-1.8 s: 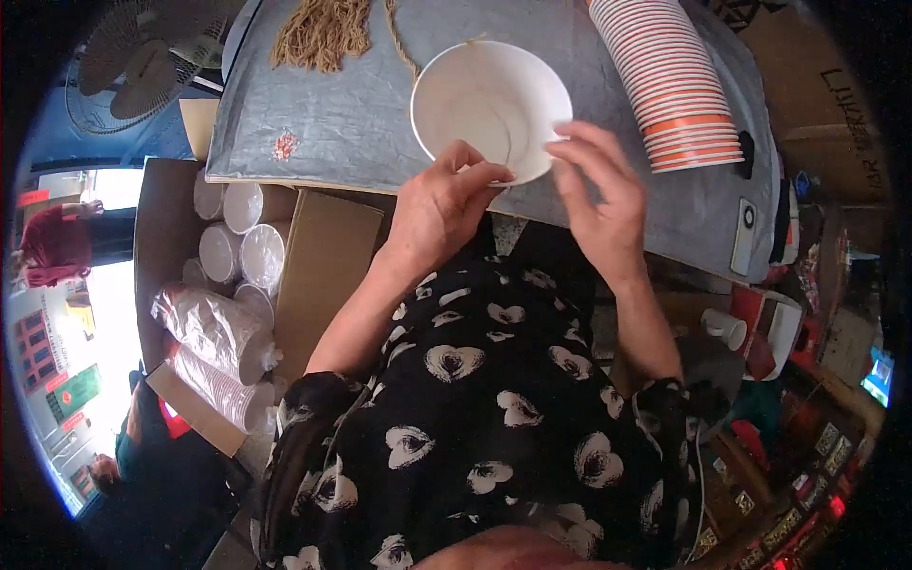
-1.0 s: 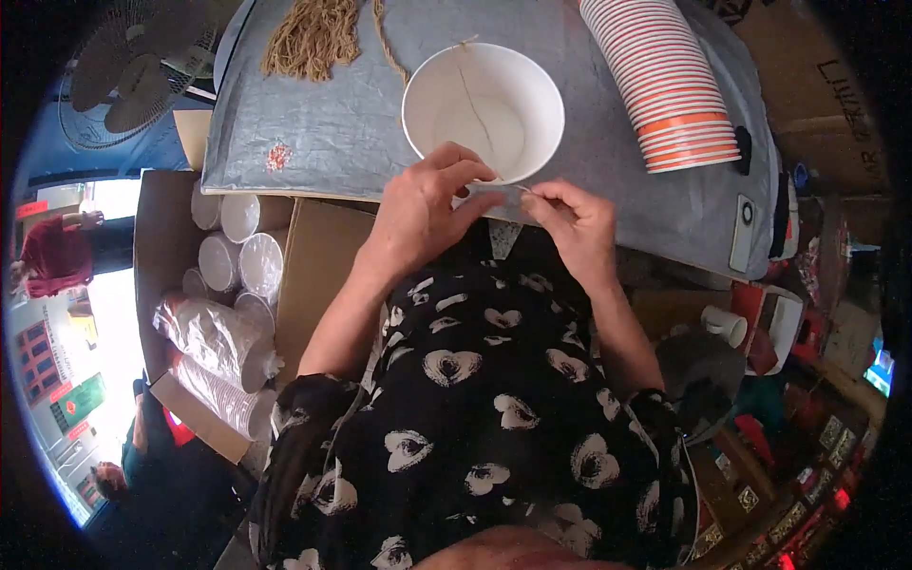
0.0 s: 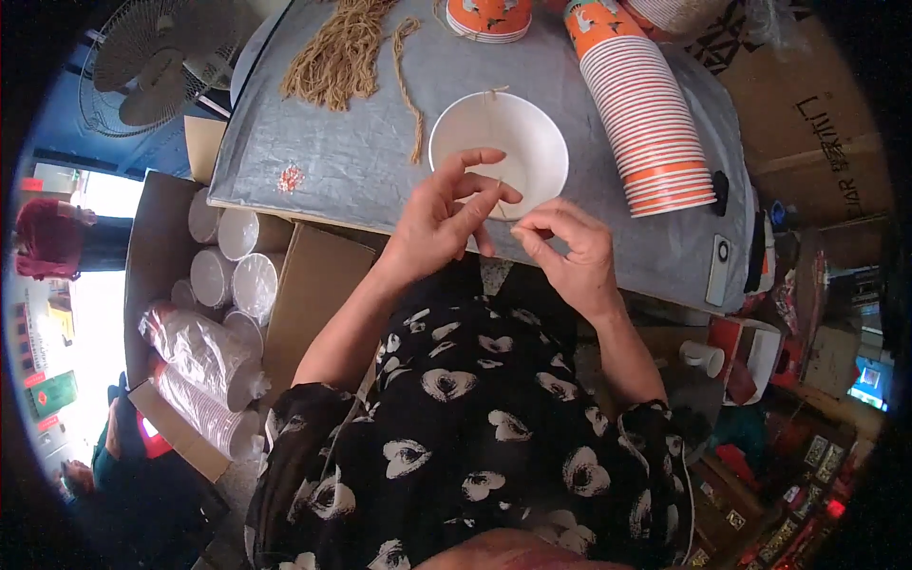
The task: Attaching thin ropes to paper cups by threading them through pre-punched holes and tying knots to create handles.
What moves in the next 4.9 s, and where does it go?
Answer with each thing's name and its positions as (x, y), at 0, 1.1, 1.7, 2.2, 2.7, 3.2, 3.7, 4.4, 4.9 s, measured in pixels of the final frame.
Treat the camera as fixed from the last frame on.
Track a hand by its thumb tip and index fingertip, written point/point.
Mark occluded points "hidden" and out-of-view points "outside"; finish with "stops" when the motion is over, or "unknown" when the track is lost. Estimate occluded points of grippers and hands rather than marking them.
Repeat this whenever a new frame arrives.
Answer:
thin twine strand: (499, 185) (494, 158) (504, 163) (514, 162) (513, 158) (508, 155) (502, 165) (498, 172) (499, 177)
left hand: (499, 192)/(499, 161) (479, 151)/(493, 148) (491, 165)/(495, 174) (496, 160)/(499, 174) (499, 161)/(499, 168) (492, 166)/(493, 158) (487, 172)/(489, 163) stops
right hand: (520, 232)/(525, 224) (510, 162)/(519, 163) (522, 154)/(521, 162) (532, 147)/(531, 155) (532, 143)/(531, 153) (516, 141)/(511, 152) (505, 155)/(505, 167) (508, 189)/(510, 176) (508, 188)/(509, 181)

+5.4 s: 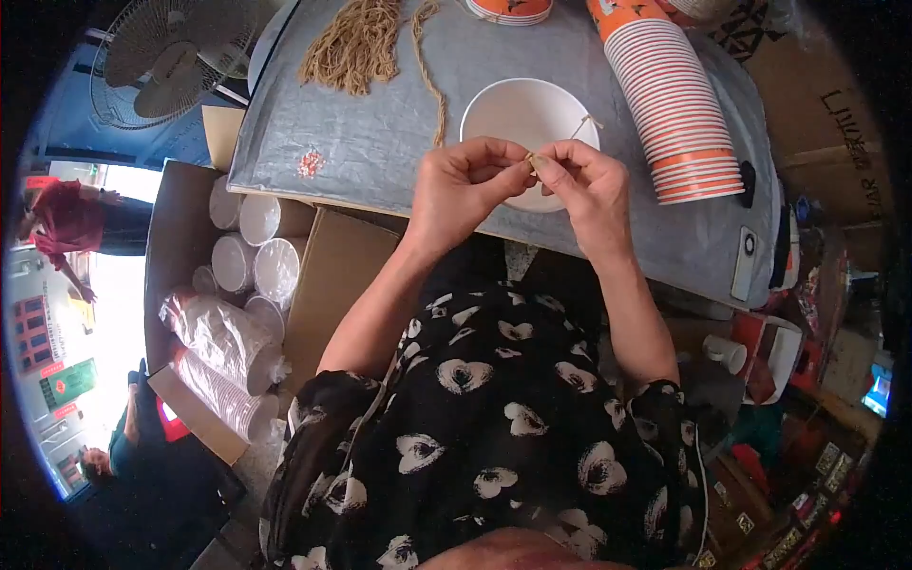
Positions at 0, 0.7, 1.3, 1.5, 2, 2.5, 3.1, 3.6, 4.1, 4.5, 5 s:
orange paper cup with white inside: (529, 134) (527, 140) (526, 142) (526, 144) (533, 149) (534, 153) (533, 152) (531, 153) (538, 160) (535, 164) (530, 160)
thin twine strand: (530, 158) (532, 164) (530, 171) (528, 169) (528, 165) (528, 166) (531, 162) (535, 160) (544, 145) (537, 141) (595, 125)
left hand: (524, 164)/(524, 158) (523, 169)/(523, 167) (522, 172)/(519, 169) (518, 169)/(516, 167) (520, 168)/(518, 166) (518, 165)/(516, 166) (518, 167)/(522, 158) (517, 163)/(526, 154) (528, 155)/(532, 149) (516, 147)/(518, 146) (502, 214)/(504, 203)
right hand: (539, 160)/(535, 163) (542, 160)/(532, 159) (537, 173)/(536, 174) (540, 170)/(538, 173) (541, 168)/(533, 165) (551, 159)/(541, 157) (542, 156)/(535, 161) (546, 151)/(539, 159) (546, 140)/(541, 143) (552, 138)/(553, 137) (634, 94)/(626, 91)

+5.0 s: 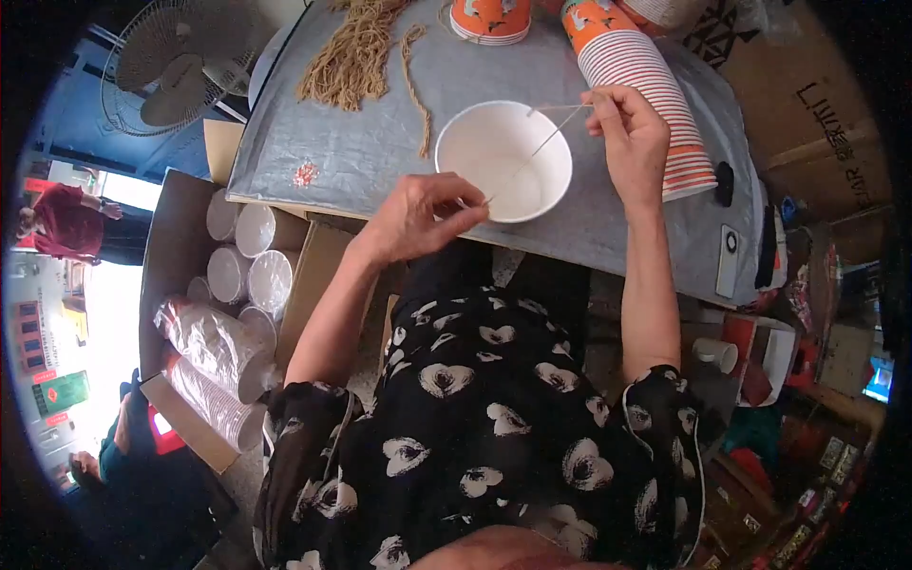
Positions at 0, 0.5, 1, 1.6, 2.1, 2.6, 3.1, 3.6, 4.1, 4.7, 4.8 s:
orange paper cup with white inside: (503, 161) (520, 154) (579, 104) outside outside outside (492, 5) (487, 8) (495, 26) (496, 9) (496, 9)
thin twine strand: (561, 125) (454, 99) (501, 110) outside (452, 15) (457, 22) (452, 30) (447, 30) (455, 49) (447, 53) (447, 53)
left hand: (480, 212)/(481, 203) (431, 174)/(447, 173) (472, 112)/(481, 99) outside (443, 3)/(450, 9) (437, 11)/(443, 14) (438, 16)/(442, 18) (433, 18)/(440, 20) (444, 14)/(448, 12) (490, 156)/(487, 130) (499, 189)/(500, 163)
right hand: (597, 94)/(590, 94) (620, 169)/(635, 124) (639, 138)/(635, 95) outside outside outside outside outside (509, 29)/outside (520, 161)/(535, 126) (530, 183)/(540, 155)

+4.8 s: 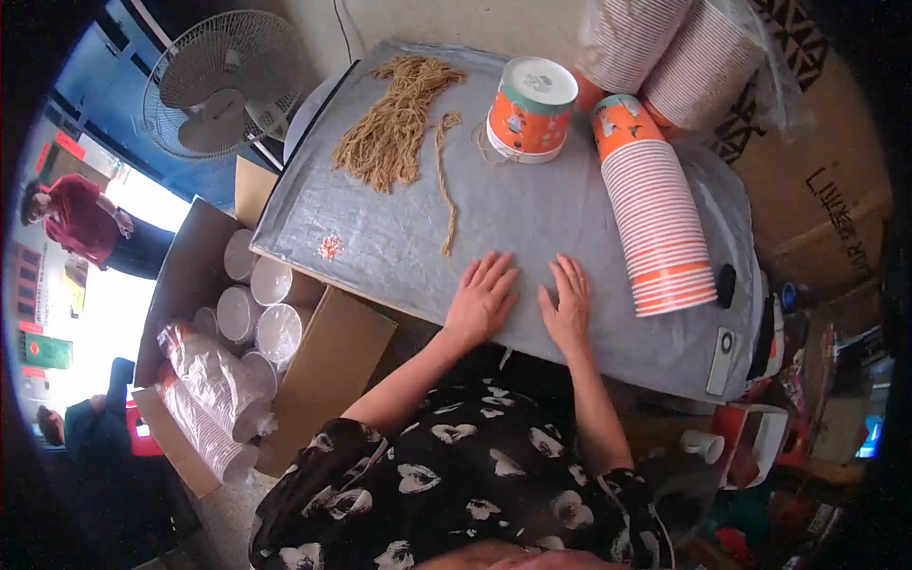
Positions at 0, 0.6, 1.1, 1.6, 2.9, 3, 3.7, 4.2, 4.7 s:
orange paper cup with white inside: hidden hidden hidden hidden (671, 296) (668, 294) (667, 283) (600, 345) (544, 237)
left hand: (513, 292)/(517, 267) (496, 277)/(494, 252) (422, 217)/(409, 201) (462, 242)/(464, 229) (591, 297)/(600, 282) (629, 298)/(639, 287) (638, 284)/(636, 275) (548, 291)/(551, 285) (448, 242)/(440, 236)
right hand: (542, 287)/(555, 261) (551, 296)/(560, 278) (549, 294)/(556, 278) (554, 296)/(560, 281) (685, 300)/(669, 297) (667, 289)/(651, 293) (658, 286)/(649, 282) (626, 381)/(632, 377) (520, 311)/(522, 296)

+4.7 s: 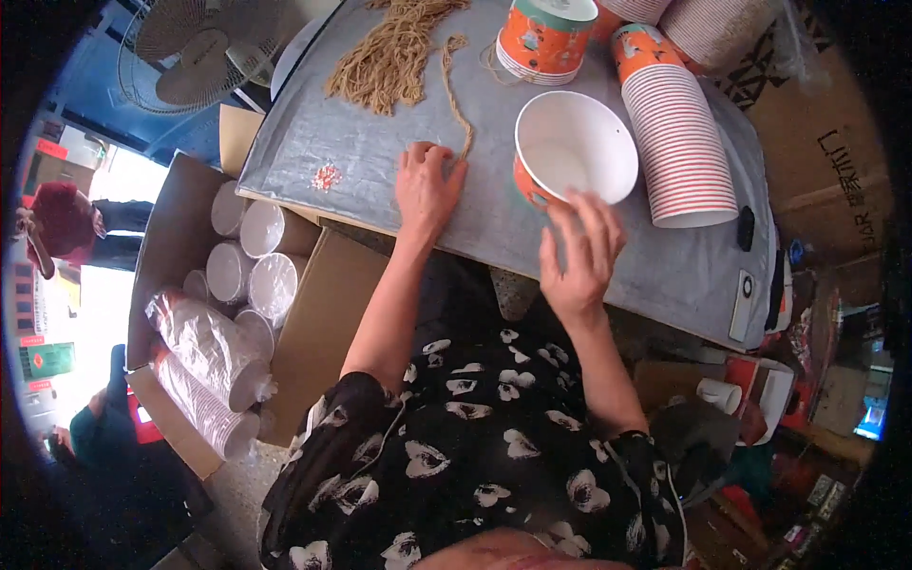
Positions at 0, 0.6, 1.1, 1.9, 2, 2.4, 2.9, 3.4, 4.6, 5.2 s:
twisted length of jute rope: (455, 103) (465, 123) (464, 124) (465, 124) (465, 126) (466, 125) (466, 127) (473, 161) (473, 141) (467, 125)
thin twine strand: hidden hidden hidden hidden hidden hidden hidden hidden (654, 324) (583, 283)
left hand: (460, 163)/(450, 158) (468, 198)/(464, 193) (469, 200)/(465, 190) (455, 193)/(455, 187) (455, 193)/(455, 188) (458, 198)/(457, 189) (450, 193)/(452, 184) (492, 107)/(475, 75) (468, 78)/(448, 52) (582, 301)/(582, 277)
right hand: (552, 230)/(557, 210) (476, 193)/(473, 196) (475, 191)/(473, 197) (483, 191)/(479, 196) (483, 191)/(479, 195) (473, 198)/(474, 199) (477, 196)/(474, 199) (477, 204)/(476, 207) (709, 344)/(704, 351) (606, 274)/(598, 274)

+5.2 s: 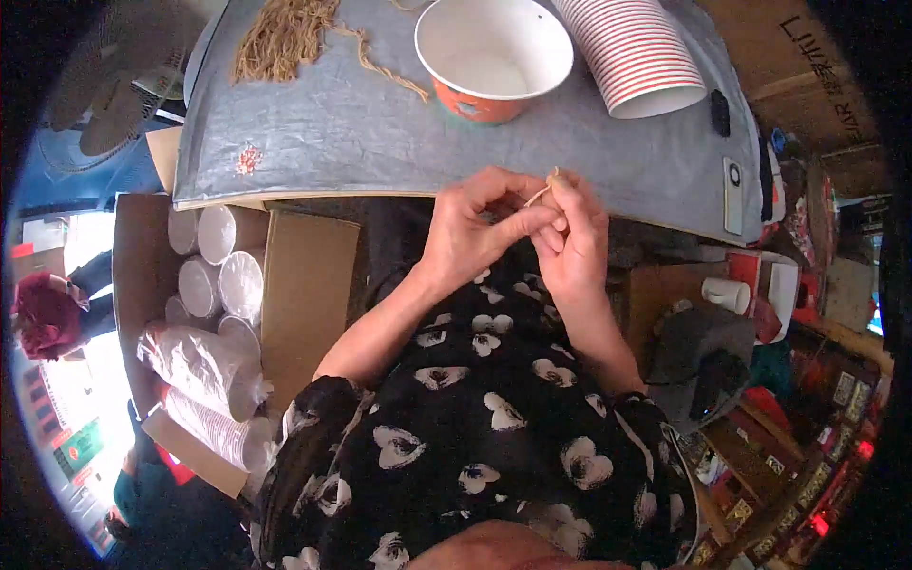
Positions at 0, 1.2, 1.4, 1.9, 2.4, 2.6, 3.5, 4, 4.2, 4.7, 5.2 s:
orange paper cup with white inside: (492, 57) (492, 57) (492, 57) (492, 57) (505, 91) (516, 123) (487, 146) (485, 152) (490, 152) (498, 140) (492, 42)
thin twine strand: (539, 195) (518, 204) (517, 204) (574, 202) (588, 190) (599, 173) (483, 172) (472, 194) (482, 198) (509, 168) (533, 64)
left hand: (541, 216)/(537, 189) (499, 197)/(499, 208) (503, 198)/(498, 212) (546, 146)/(550, 107) (483, 164)/(470, 143) (481, 198)/(473, 176) (451, 116)/(462, 100) (454, 111)/(460, 105) (457, 112)/(463, 108) (384, 107)/(425, 101) (231, 141)/(259, 121)
right hand: (563, 180)/(553, 181) (538, 209)/(532, 210) (540, 206)/(535, 204) (593, 200)/(591, 198) (610, 197)/(609, 194) (618, 168)/(623, 162) (512, 167)/(515, 157) (499, 197)/(504, 185) (504, 201)/(512, 187) (539, 175)/(545, 166) (538, 72)/(539, 62)

